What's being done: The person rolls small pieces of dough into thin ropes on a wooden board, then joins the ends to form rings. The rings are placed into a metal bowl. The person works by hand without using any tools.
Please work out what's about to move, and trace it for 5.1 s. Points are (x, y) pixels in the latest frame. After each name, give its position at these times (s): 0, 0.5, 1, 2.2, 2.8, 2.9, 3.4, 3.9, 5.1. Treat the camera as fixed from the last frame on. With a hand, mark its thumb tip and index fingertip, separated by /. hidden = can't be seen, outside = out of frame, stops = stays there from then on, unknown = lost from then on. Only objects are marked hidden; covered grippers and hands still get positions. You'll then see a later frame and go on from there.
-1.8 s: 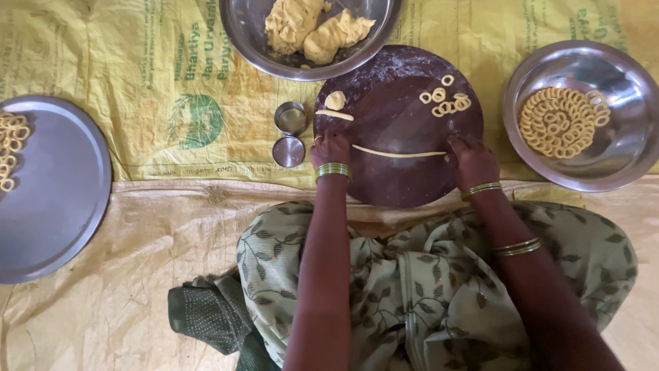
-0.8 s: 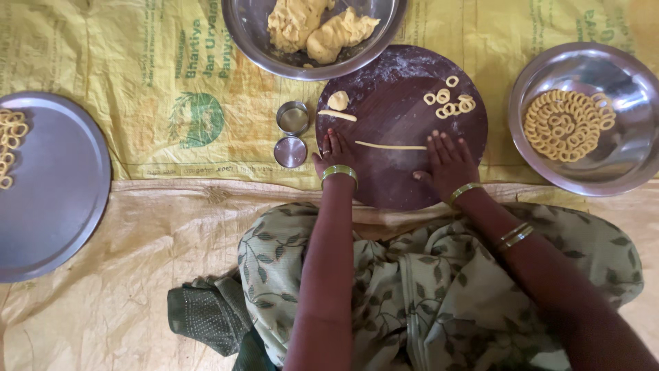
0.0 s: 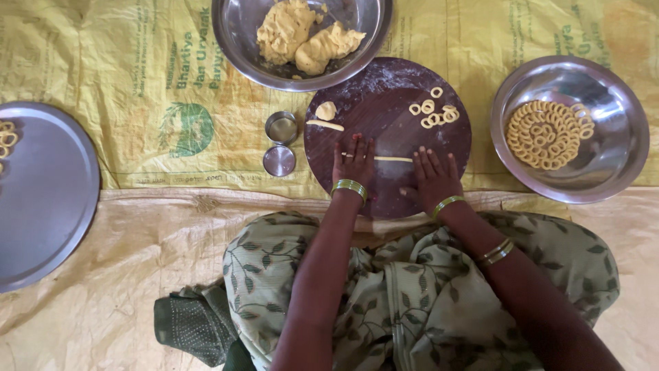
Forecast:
long thin dough rope: (395, 159) (400, 166) (398, 163) (396, 163) (393, 156) (392, 152) (391, 172) (390, 164) (397, 177)
left hand: (370, 186)/(370, 140) (374, 199)/(367, 140) (377, 199)/(353, 134) (376, 200)/(348, 134) stops
right hand: (402, 189)/(416, 153) (422, 202)/(429, 164) (413, 201)/(423, 165) (410, 199)/(422, 164) (402, 184)/(413, 147) (403, 175)/(415, 137) (404, 214)/(408, 177) (395, 198)/(403, 159) (442, 173)/(430, 167)

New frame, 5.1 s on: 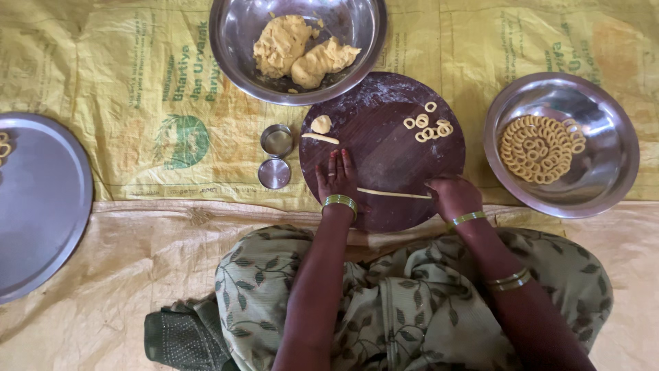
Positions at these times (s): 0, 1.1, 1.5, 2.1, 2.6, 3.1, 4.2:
long thin dough rope: (392, 194) (390, 174) (396, 192) (395, 189) (391, 174) (390, 183) (392, 191)
right hand: (437, 191)/(425, 185) (401, 194)/(414, 158) (407, 227)/(414, 191) (401, 230)/(405, 190) (389, 202)/(397, 160) (387, 216)/(395, 174) (383, 234)/(385, 192)

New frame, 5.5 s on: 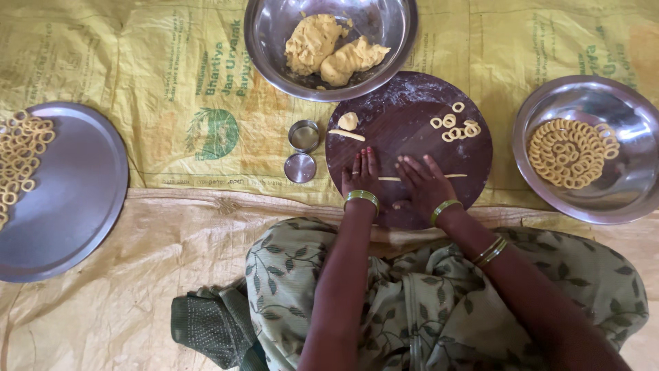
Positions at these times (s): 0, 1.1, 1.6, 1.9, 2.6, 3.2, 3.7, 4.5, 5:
long thin dough rope: (410, 178) (412, 193) (412, 181) (415, 189) (413, 183) (412, 188) (411, 180) stops
left hand: (373, 175)/(368, 146) (354, 177)/(340, 151) (350, 178)/(339, 149) (351, 177)/(339, 150) (357, 174)/(341, 150) (353, 172)/(341, 148) stops
right hand: (396, 206)/(398, 166) (396, 233)/(388, 194) (383, 214)/(381, 173) (385, 222)/(378, 185) (378, 212)/(374, 176) (375, 220)/(371, 186) (370, 209)/(362, 178) (407, 177)/(404, 138) (424, 156)/(419, 139)

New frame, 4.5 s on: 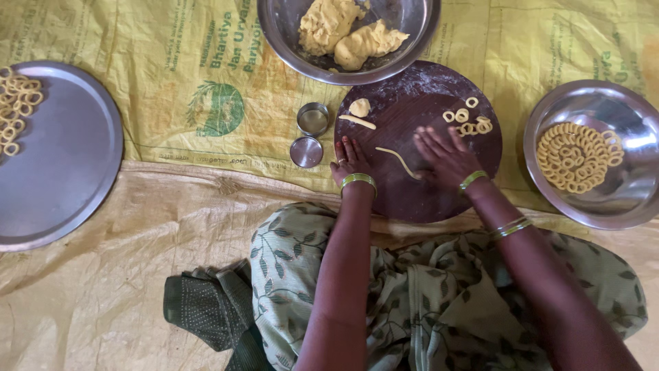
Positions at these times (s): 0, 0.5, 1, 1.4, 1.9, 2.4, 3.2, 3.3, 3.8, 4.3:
long thin dough rope: (416, 176) (417, 177) (420, 179) (418, 176) (419, 187) (433, 183) (404, 158) (405, 153) (405, 163) (406, 170)
left hand: (360, 165)/(353, 138) (358, 164)/(353, 136) (359, 166)/(354, 137) (363, 164)/(357, 137) (364, 160)/(358, 139) (389, 167)/(395, 168) (370, 165)/(361, 175) (373, 165)/(365, 176) (384, 159)/(375, 162) (381, 163)/(376, 160)
right hand: (417, 174)/(417, 134) (436, 154)/(432, 136) (399, 203)/(408, 164) (403, 195)/(411, 156) (421, 199)/(431, 159) (463, 168)/(493, 134) (412, 195)/(418, 158) (412, 186)/(419, 149) (410, 204)/(415, 169) (419, 200)/(424, 166)

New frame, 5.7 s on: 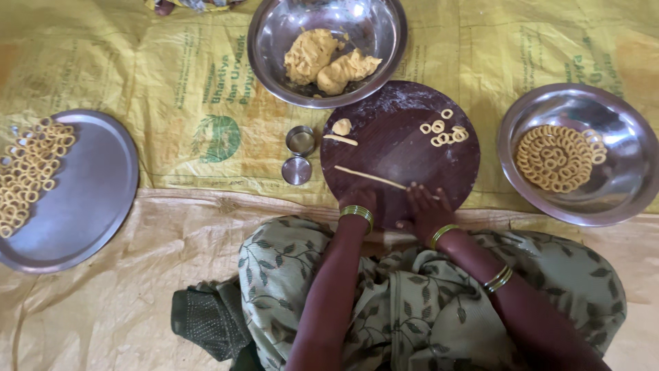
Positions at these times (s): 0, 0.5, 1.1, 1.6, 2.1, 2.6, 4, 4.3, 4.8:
long thin dough rope: (387, 182) (394, 167) (391, 179) (396, 163) (389, 175) (385, 178) stops
left hand: (370, 195)/(367, 198) (368, 200)/(369, 198) (368, 203)/(367, 202) (368, 200)/(369, 201) (371, 210)/(372, 200) (372, 201)/(370, 204) (328, 209)/(323, 205) (357, 235)/(342, 217) (372, 253)/(369, 231)
right hand: (399, 221)/(408, 188) (436, 171)/(456, 143) (413, 220)/(425, 187) (426, 183)/(445, 150) (400, 218)/(407, 183) (404, 228)/(405, 193) (405, 249)/(403, 213) (398, 240)/(394, 216) (379, 229)/(373, 200)

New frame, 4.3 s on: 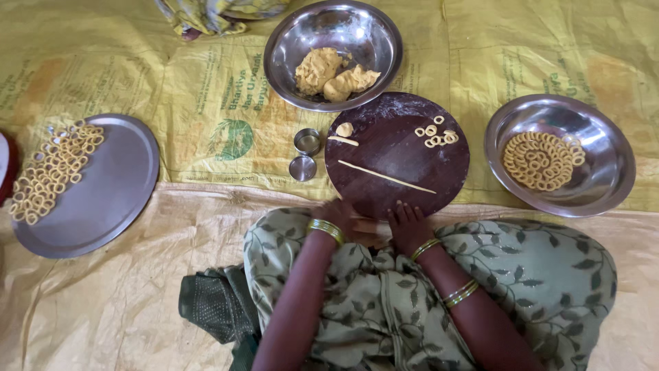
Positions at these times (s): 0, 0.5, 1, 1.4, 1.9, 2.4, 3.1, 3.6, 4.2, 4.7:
long thin dough rope: (386, 177) (386, 177) (387, 180) (395, 180) (379, 141) (391, 178) (390, 185) stops
left hand: (356, 222)/(342, 205) (370, 239)/(368, 219) (377, 227)/(378, 224) (377, 233)/(374, 230) (378, 242)/(375, 233) (392, 190)/(398, 198) (393, 179)/(386, 169) (393, 188)/(381, 182) (392, 186)/(382, 180) (394, 184)/(379, 174)
right hand: (395, 230)/(391, 208) (377, 218)/(371, 191) (341, 160)/(342, 153) (347, 148)/(348, 145) (411, 147)/(412, 136) (423, 180)/(420, 175) (414, 184)/(411, 179) (413, 186)/(411, 181) (415, 185)/(413, 181) (410, 188)/(405, 186)

